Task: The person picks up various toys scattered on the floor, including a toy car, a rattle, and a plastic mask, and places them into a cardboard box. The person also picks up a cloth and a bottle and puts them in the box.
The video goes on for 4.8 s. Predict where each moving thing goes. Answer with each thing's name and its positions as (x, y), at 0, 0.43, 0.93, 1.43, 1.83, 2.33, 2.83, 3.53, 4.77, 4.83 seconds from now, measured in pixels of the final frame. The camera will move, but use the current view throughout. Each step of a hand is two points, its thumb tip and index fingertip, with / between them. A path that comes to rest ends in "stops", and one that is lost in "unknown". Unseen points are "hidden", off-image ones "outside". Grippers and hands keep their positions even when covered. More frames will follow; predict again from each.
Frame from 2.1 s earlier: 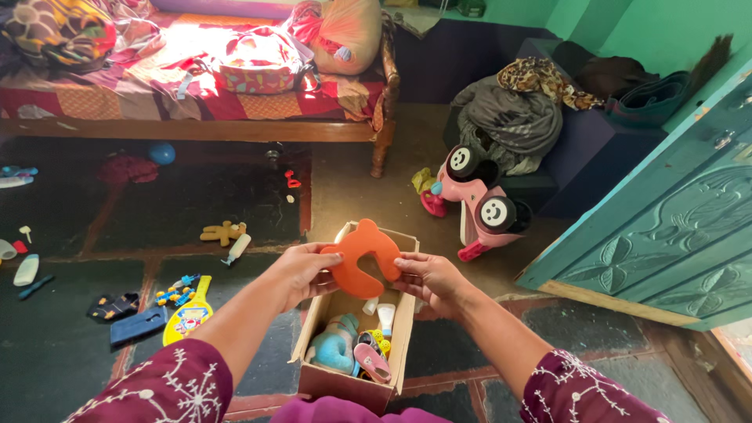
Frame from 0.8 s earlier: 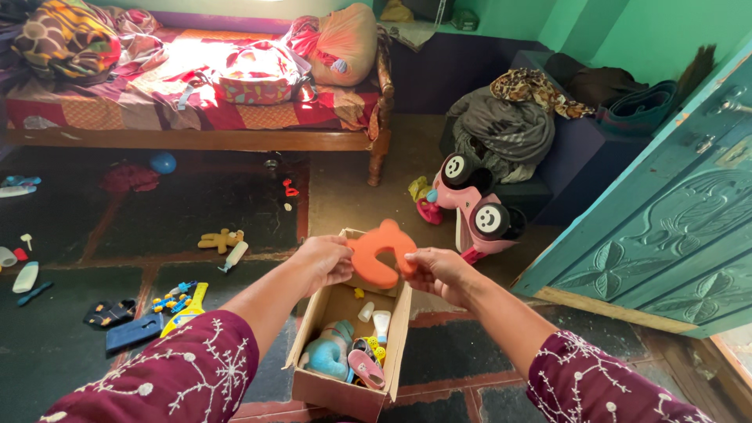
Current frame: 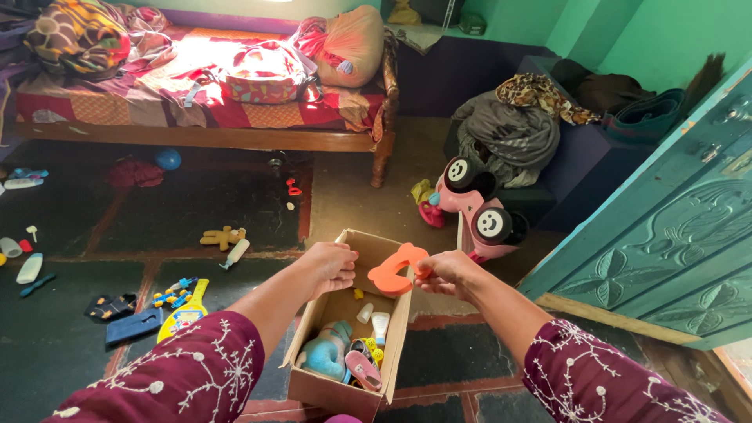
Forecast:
orange foam door stopper: (396, 267) (406, 272) (388, 310) (388, 310) (388, 310) hidden hidden hidden hidden hidden
left hand: (356, 253)/(350, 249) (358, 257)/(352, 254) (355, 260)/(351, 256) (340, 283)/(342, 284) (288, 318)/(289, 313) (69, 389)/(80, 381) outside outside outside outside
right hand: (419, 266)/(418, 270) (418, 262)/(419, 267) (422, 272)/(424, 276) (400, 280)/(398, 281) (328, 298)/(325, 300) (149, 348)/(152, 340) outside outside outside outside

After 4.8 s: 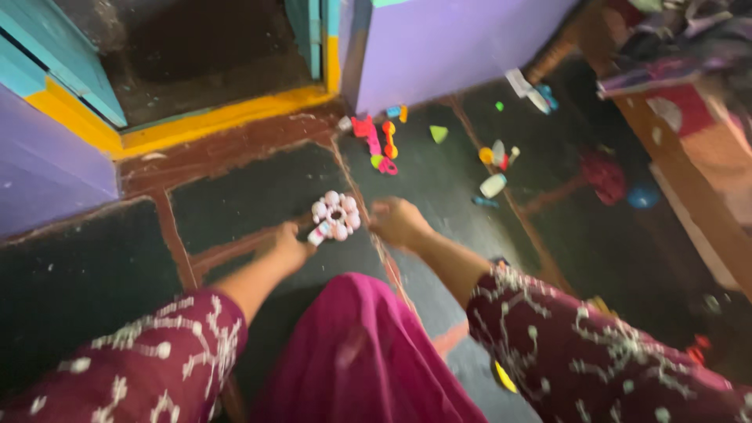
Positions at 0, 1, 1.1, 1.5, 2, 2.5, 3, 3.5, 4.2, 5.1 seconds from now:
small white and pink bottle: (320, 233) (345, 230) (346, 234) (341, 243) (351, 208) (380, 190) (439, 190) (500, 247) outside outside
pink beaded ring rattle: (336, 215) (336, 215) (336, 215) (352, 224) (367, 224) (366, 240) stops
left hand: (315, 248)/(296, 233) (343, 242)/(321, 221) (345, 248)/(326, 232) (345, 246)/(328, 246) (354, 208)/(354, 209) (371, 199)/(374, 196) (427, 180)/(428, 171) (493, 220)/(492, 219) outside/(648, 418) outside
right hand: (370, 228)/(375, 206) (352, 229)/(351, 215) (346, 235)/(346, 224) (343, 240)/(344, 227) (352, 221)/(356, 204) (383, 199)/(399, 183) (439, 188)/(450, 177) (513, 233)/(506, 230) outside outside

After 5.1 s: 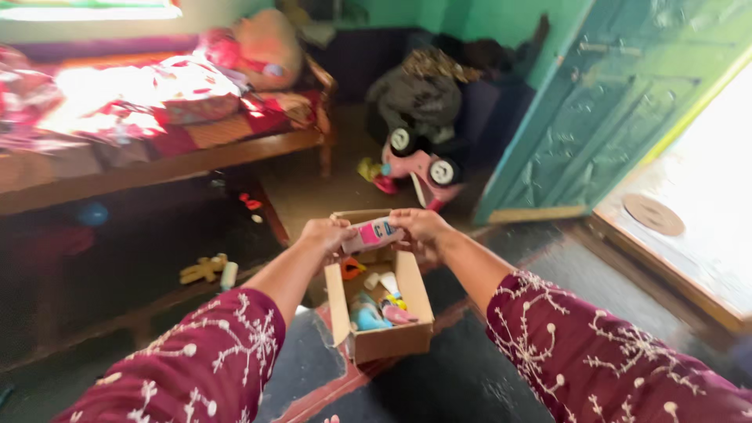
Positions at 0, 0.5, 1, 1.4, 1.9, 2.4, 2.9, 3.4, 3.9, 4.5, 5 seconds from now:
small white and pink bottle: (372, 234) (397, 178) (410, 187) (399, 206) (383, 238) (380, 249) (376, 253) (376, 253) hidden hidden hidden
left hand: (357, 231)/(352, 229) (378, 194)/(375, 191) (384, 215)/(377, 210) (377, 238)/(367, 233) (371, 265)/(367, 270) (372, 270)/(367, 279) (364, 271)/(357, 279) (345, 229)/(342, 238) (261, 321)/(251, 299) outside outside
right hand: (389, 218)/(388, 215) (413, 192)/(413, 186) (412, 212)/(410, 210) (400, 229)/(398, 226) (383, 255)/(381, 256) (382, 271)/(379, 271) (392, 271)/(390, 271) (349, 229)/(343, 231) (273, 260)/(270, 268) (152, 402)/(147, 411) outside

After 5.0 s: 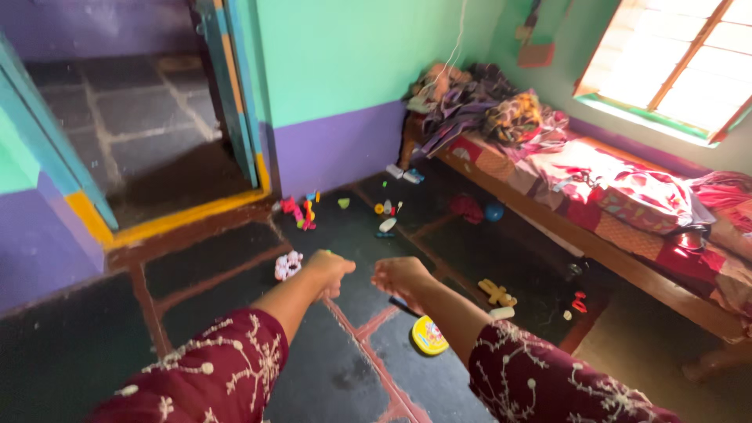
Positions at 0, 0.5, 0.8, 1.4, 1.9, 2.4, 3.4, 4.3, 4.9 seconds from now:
pink beaded ring rattle: (288, 266) (288, 266) (288, 266) (288, 266) (288, 266) (288, 266) (311, 269) (315, 223) (328, 174)
left hand: (353, 265)/(348, 269) (321, 233)/(317, 238) (305, 214)/(305, 220) (288, 196)/(288, 199) (288, 217)/(286, 222) (289, 222)/(287, 225) (301, 268)/(288, 255) (309, 221)/(296, 215) (318, 168)/(311, 165)
right hand: (382, 267)/(375, 268) (357, 226)/(352, 228) (342, 208)/(338, 210) (350, 212)/(348, 213) (338, 231)/(337, 232) (327, 234)/(328, 238) (321, 258)/(327, 267) (328, 214)/(327, 216) (346, 176)/(355, 175)

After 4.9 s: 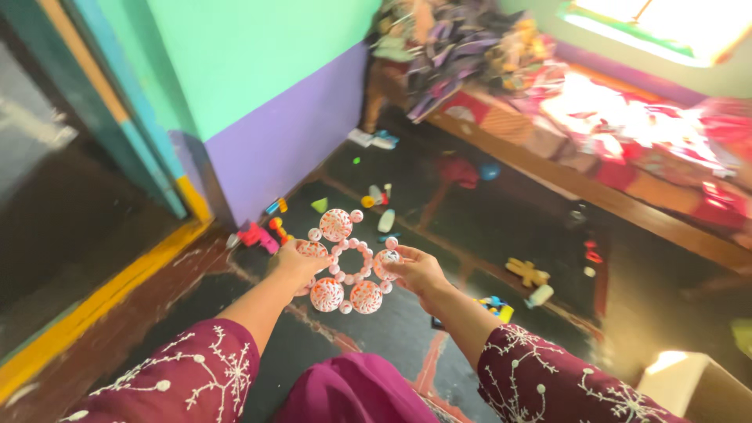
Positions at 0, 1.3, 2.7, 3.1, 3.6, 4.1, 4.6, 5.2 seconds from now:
pink beaded ring rattle: (350, 261) outside outside outside outside outside outside outside
left hand: (333, 261)/(310, 246) outside outside outside outside outside outside outside
right hand: (386, 265)/(390, 249) outside outside outside outside outside outside outside

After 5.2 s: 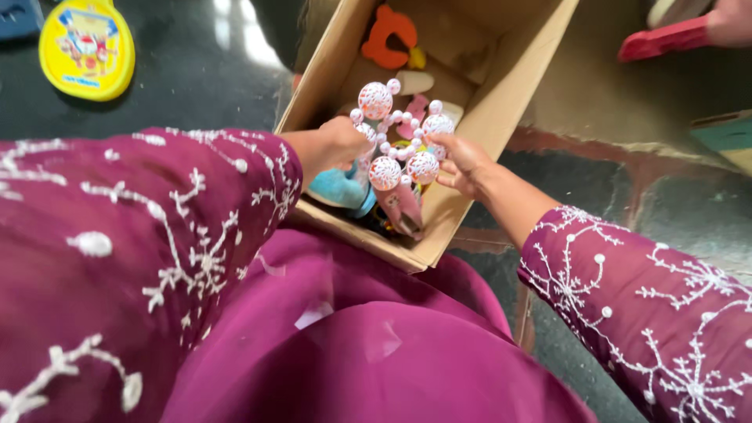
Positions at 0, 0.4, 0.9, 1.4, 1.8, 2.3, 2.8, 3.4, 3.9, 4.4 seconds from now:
pink beaded ring rattle: (399, 136) (391, 148) (386, 113) (386, 113) (386, 113) hidden hidden hidden hidden hidden
left hand: (370, 147)/(366, 145) (373, 148)/(367, 149) (352, 98)/(332, 104) outside unknown
right hand: (431, 137)/(426, 138) (416, 137)/(413, 143) (404, 130)/(399, 130) unknown

